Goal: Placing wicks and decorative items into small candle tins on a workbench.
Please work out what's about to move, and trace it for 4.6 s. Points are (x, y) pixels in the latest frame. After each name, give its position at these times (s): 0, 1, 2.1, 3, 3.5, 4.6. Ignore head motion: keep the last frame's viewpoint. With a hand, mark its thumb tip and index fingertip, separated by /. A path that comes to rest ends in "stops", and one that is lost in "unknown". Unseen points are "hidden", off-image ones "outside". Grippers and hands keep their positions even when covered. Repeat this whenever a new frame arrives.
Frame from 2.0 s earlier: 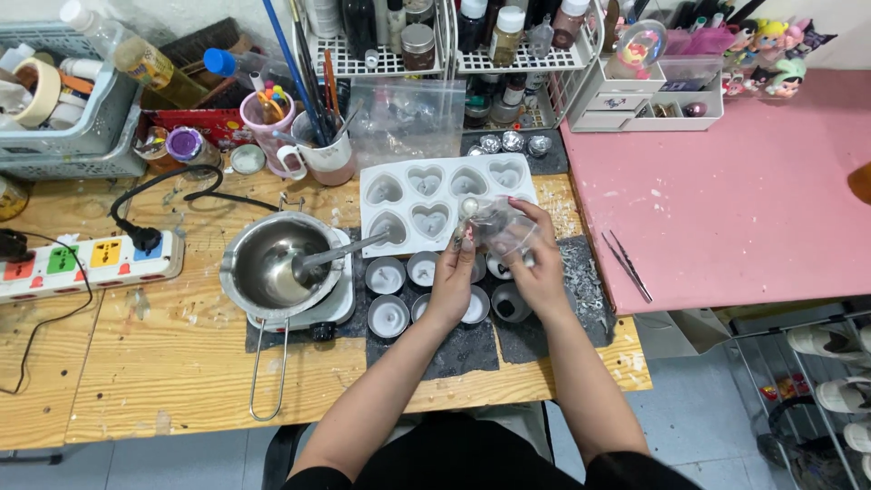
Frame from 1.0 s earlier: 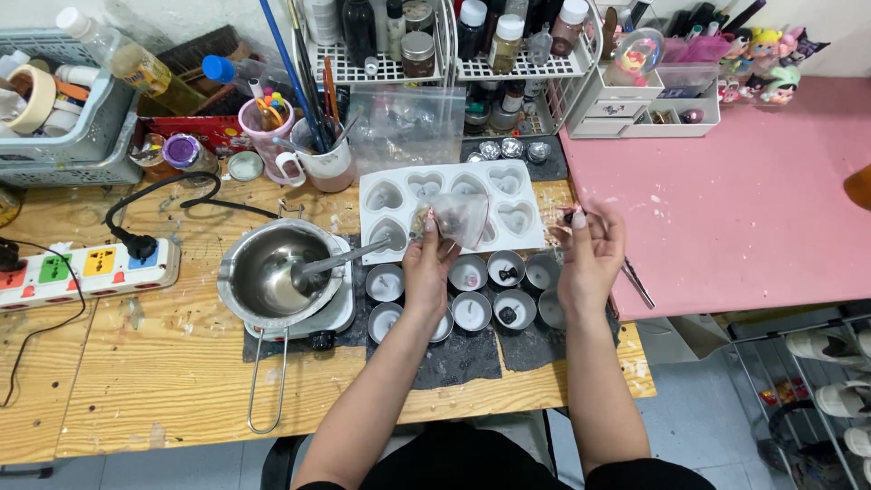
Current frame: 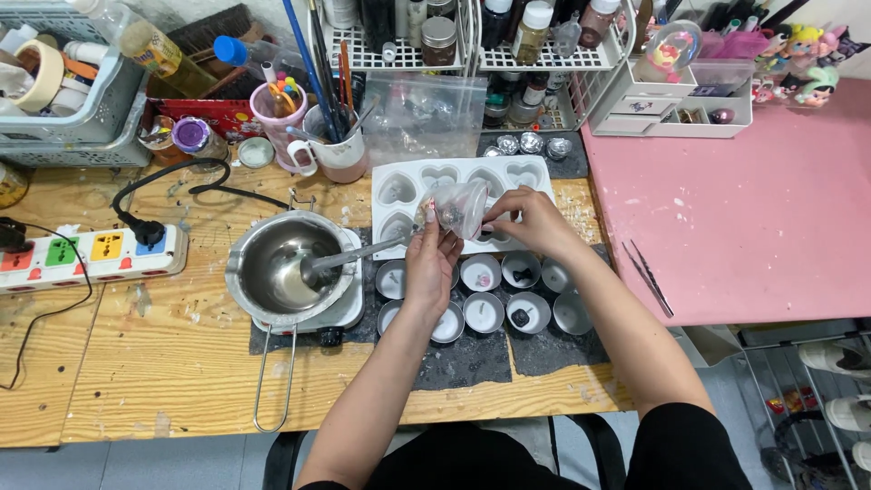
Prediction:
small clear plastic bag: (459, 208) (460, 208) (477, 212) (462, 200) (466, 197) (469, 197)
black triangular charm: hidden hidden hidden (552, 177) (583, 266) (573, 311)
left hand: (428, 217)/(444, 219) (427, 216)/(444, 218) (457, 223)/(470, 216) (434, 218)/(449, 222) (439, 215)/(453, 214) (440, 212)/(456, 212)
right hand: (490, 231)/(486, 220) (494, 228)/(501, 231) (500, 236)/(481, 212) (566, 174)/(564, 171) (595, 265)/(594, 259) (600, 316)/(605, 318)

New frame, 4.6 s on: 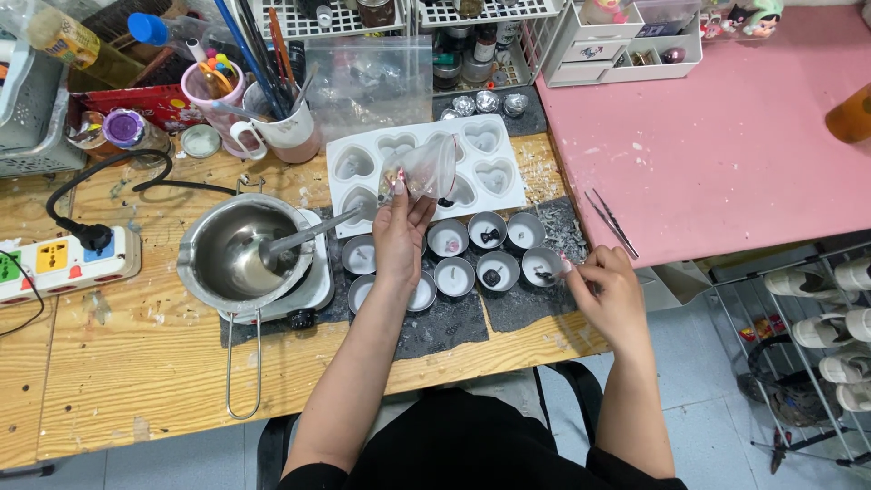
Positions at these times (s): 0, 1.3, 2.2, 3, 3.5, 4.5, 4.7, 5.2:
small clear plastic bag: (426, 169) (427, 168) (428, 168) (427, 169) (427, 169) (437, 176) (475, 189) (481, 204)
left hand: (397, 187)/(416, 186) (399, 188)/(417, 188) (400, 189)/(418, 186) (399, 189)/(417, 187) (400, 189)/(418, 187) (410, 190)/(427, 192) (442, 197)/(460, 198) (456, 208)/(463, 199)
right hand: (569, 273)/(574, 275) (561, 272)/(571, 281) (553, 267)/(555, 273) (550, 274)/(557, 278) (556, 272)/(561, 276) (549, 252)/(549, 237) (542, 229)/(544, 207) (526, 230)/(550, 203)

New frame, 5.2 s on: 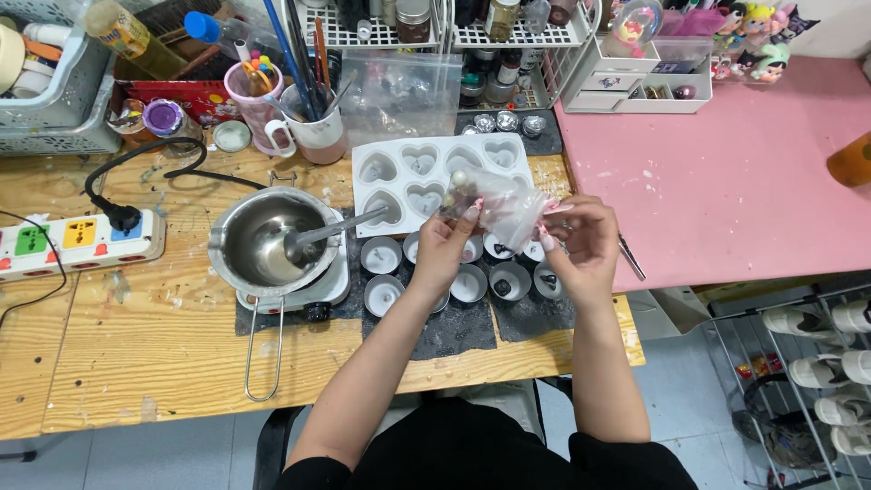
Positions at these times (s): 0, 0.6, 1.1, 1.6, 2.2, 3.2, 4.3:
small clear plastic bag: (501, 208) (496, 216) (482, 203) (462, 191) stops
small gold charm: hidden hidden hidden (553, 234) (539, 240) stops
left hand: (476, 211)/(482, 204) (480, 225)/(471, 218) (463, 207)/(464, 197) (441, 200)/(453, 196) stops
right hand: (543, 235)/(569, 211) (505, 238)/(508, 216) (543, 229)/(550, 219) (558, 248)/(556, 233) (556, 248)/(555, 243) (551, 246)/(549, 241) (560, 247)/(565, 229)

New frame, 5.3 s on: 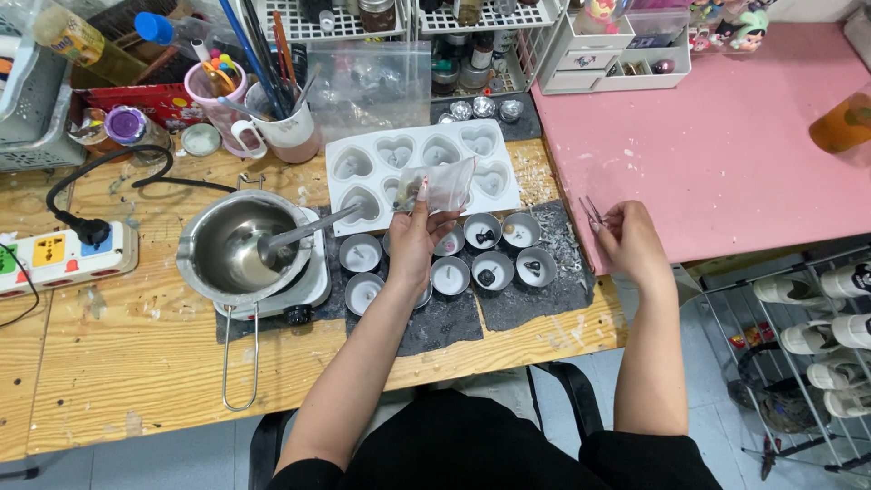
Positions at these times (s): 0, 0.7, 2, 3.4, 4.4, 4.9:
small clear plastic bag: (442, 185) (497, 205) (600, 162) (627, 172) stops
metal tweezers: (596, 218) (586, 192) (635, 155) (682, 155) (684, 182) (601, 219)
left hand: (422, 194)/(442, 195) (459, 206)/(459, 187) (554, 191)/(540, 140) (502, 207)/(513, 190) (493, 250)/(507, 215) (494, 249)/(513, 215)
right hand: (599, 227)/(613, 215) (553, 196)/(546, 189) (575, 155)/(583, 161) (634, 149)/(680, 150) (626, 148)/(589, 145) (552, 209)/(544, 209)

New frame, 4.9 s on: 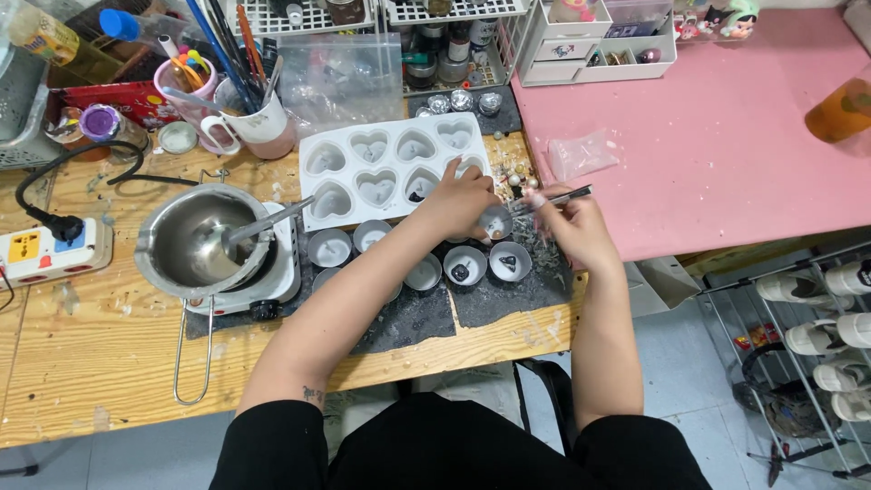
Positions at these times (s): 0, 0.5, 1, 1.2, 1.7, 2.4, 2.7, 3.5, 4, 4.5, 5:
metal tweezers: (555, 200) (528, 214) (531, 214) (532, 212) (524, 215) (525, 214) (580, 183) (536, 116) stops
left hand: (480, 243)/(498, 208) (479, 242)/(496, 210) (481, 241)/(496, 210) (481, 240)/(497, 210) (485, 242)/(494, 209) (483, 241)/(494, 210) (482, 240)/(498, 206) (496, 139)/(499, 99) (492, 137)/(501, 106) (498, 129)/(502, 112) (501, 130)/(503, 114)
right hand: (535, 200)/(528, 201) (519, 217)/(528, 214) (522, 216)/(532, 213) (521, 215)/(530, 210) (512, 220)/(522, 216) (514, 218)/(524, 217) (559, 174)/(570, 181) (522, 108)/(537, 119) stops

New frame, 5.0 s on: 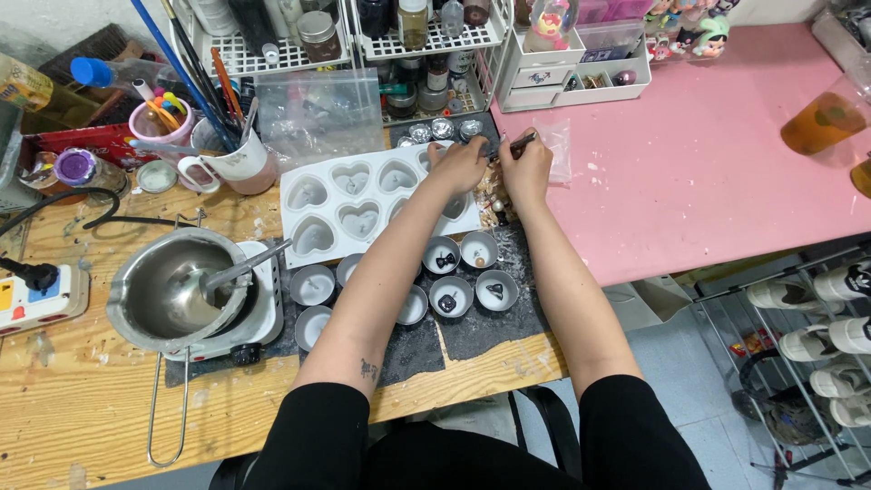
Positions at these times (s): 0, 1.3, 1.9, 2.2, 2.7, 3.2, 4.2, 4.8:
metal tweezers: (514, 143) (514, 144) (509, 145) (509, 145) (511, 145) (536, 148) (552, 131) (445, 295)
left hand: (482, 158)/(484, 142) (480, 167)/(486, 145) (482, 171)/(488, 142) (483, 172)/(488, 143) (486, 178)/(486, 151) (490, 172)/(487, 161) (472, 207)/(473, 194) (385, 330)/(386, 303)
right hand: (504, 138)/(516, 150) (503, 138)/(515, 148) (500, 138)/(514, 145) (498, 141)/(513, 148) (499, 141)/(514, 146) (525, 141)/(534, 150) (549, 115)/(548, 128) (440, 296)/(435, 289)

